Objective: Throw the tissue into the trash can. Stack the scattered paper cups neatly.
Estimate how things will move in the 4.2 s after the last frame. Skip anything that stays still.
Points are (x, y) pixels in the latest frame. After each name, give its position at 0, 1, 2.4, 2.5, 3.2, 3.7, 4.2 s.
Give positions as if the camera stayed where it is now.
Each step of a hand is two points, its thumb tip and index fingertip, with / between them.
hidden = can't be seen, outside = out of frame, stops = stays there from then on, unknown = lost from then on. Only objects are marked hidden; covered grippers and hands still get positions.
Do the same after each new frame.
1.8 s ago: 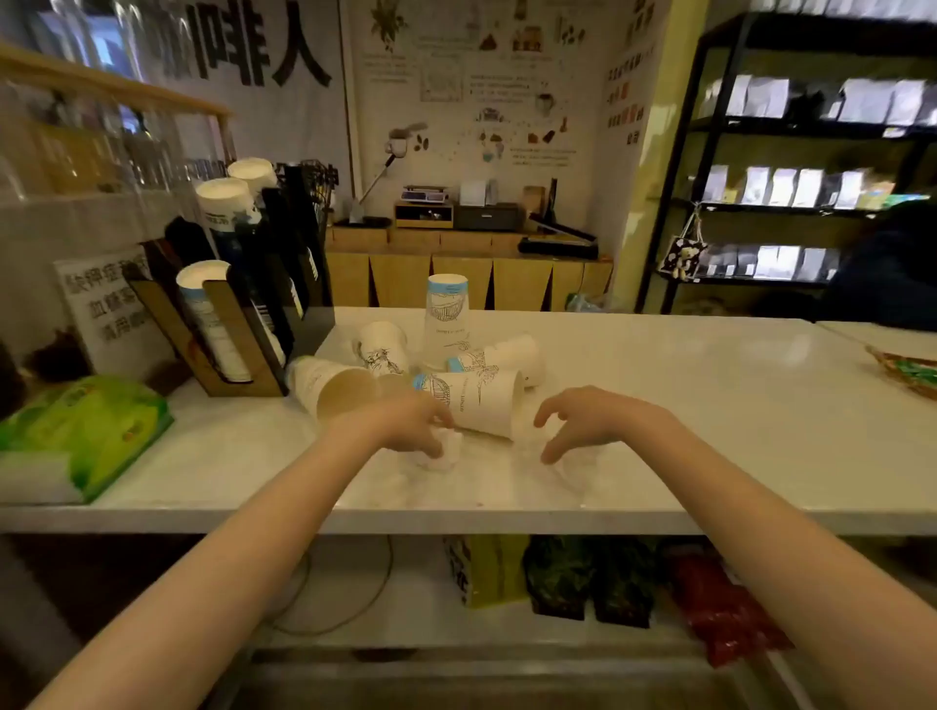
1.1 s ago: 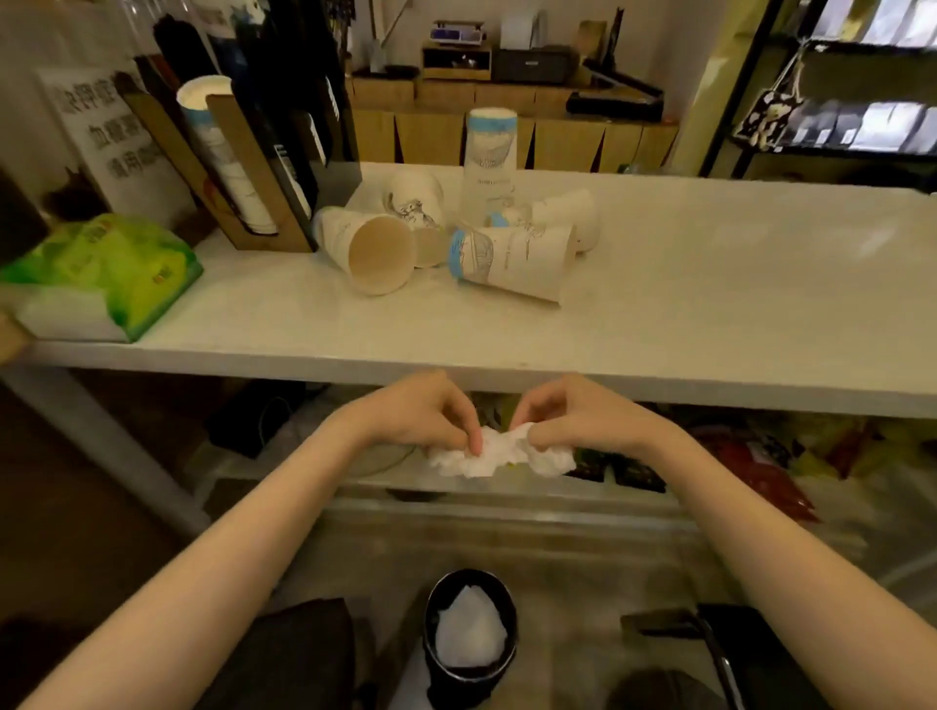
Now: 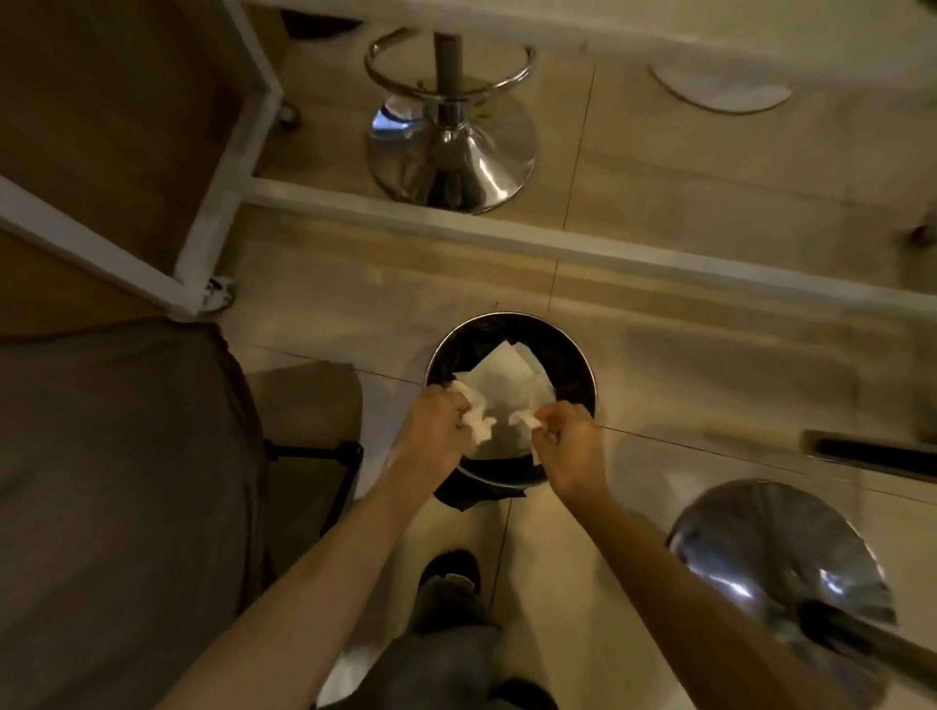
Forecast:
crumpled white tissue: (473, 413) (560, 557) hidden hidden hidden hidden hidden
crumpled white tissue: (527, 427) (639, 531) hidden hidden hidden hidden hidden
left hand: (468, 424)/(470, 407) (587, 543)/(531, 318) unknown
right hand: (537, 427)/(538, 416) (714, 450)/(672, 325) unknown

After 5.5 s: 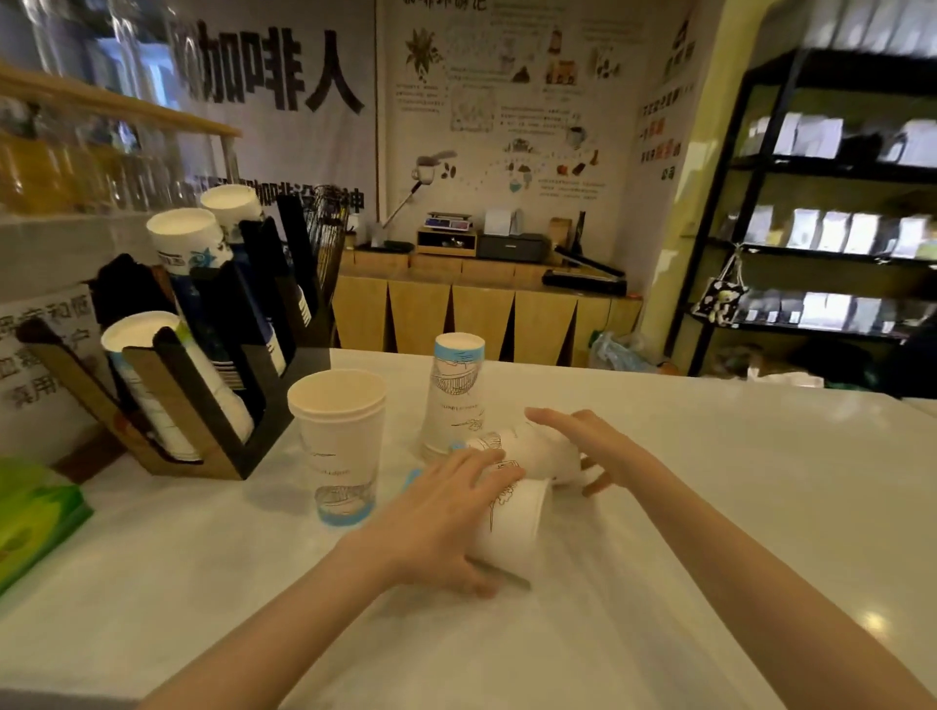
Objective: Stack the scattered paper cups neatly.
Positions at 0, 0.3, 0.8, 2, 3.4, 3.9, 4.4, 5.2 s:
white paper cup with blue base: (341, 452) (341, 452) (341, 452) (333, 465) (521, 244) (496, 270) (475, 344) (475, 368)
white paper cup with blue base: (495, 520) (507, 511) (394, 299) (344, 395) hidden hidden hidden hidden
white paper cup with blue base: (527, 451) (524, 447) (505, 454) (311, 342) hidden hidden hidden hidden
stack of blue-based paper cups: (454, 394) (454, 394) (454, 394) (454, 394) (454, 394) (454, 394) (454, 394) (515, 425)
left hand: (505, 583)/(528, 463) (521, 557)/(532, 457) (440, 338)/(383, 247) (370, 417)/(317, 348) (441, 272)/(430, 256) (484, 343)/(438, 295) (479, 404)/(436, 373) (480, 422)/(437, 393)
right hand: (524, 410)/(566, 420) (513, 420)/(548, 439) (508, 423)/(542, 435) (321, 365)/(367, 274) (528, 277)/(567, 227) (475, 250)/(514, 186) (452, 324)/(476, 279) (450, 353)/(473, 302)

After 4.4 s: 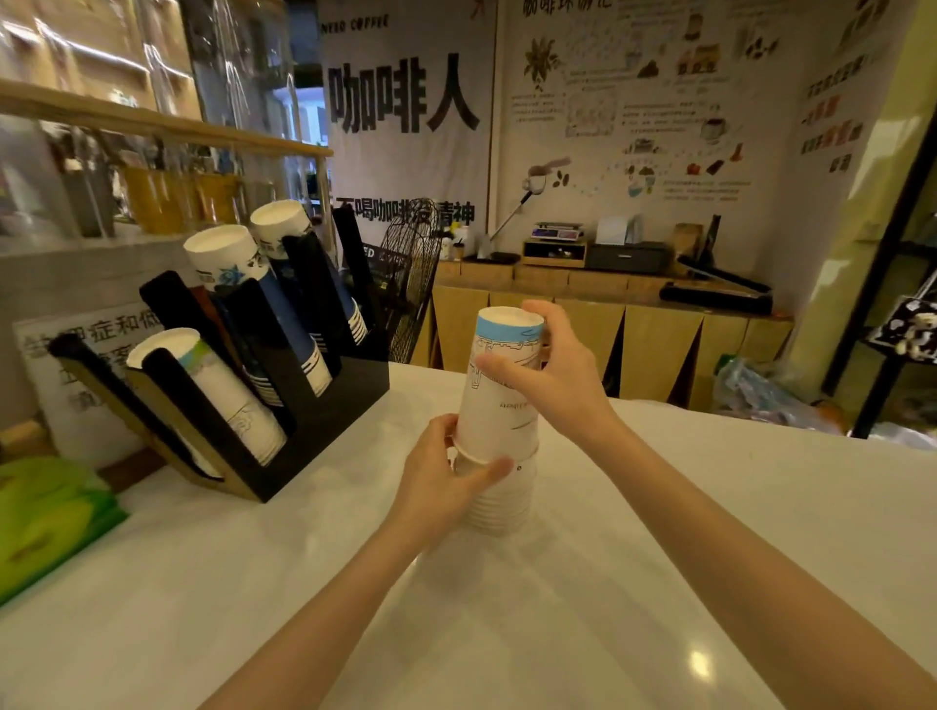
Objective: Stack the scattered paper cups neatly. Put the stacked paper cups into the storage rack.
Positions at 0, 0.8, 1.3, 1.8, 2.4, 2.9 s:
white paper cup with blue base: (502, 384) (495, 412) (493, 415) (450, 391) (105, 149) (43, 221)
stack of blue-based paper cups: (496, 502) (511, 510) (489, 506) (382, 489) outside outside
left hand: (511, 455)/(469, 409) (511, 478)/(471, 433) (513, 481)/(475, 431) (435, 452)/(414, 399) (128, 281)/(99, 199) (99, 329)/(85, 251)
right hand: (476, 356)/(519, 300) (473, 391)/(515, 327) (477, 423)/(494, 423) (417, 383)/(450, 396) (52, 181)/(167, 170) outside/(68, 214)

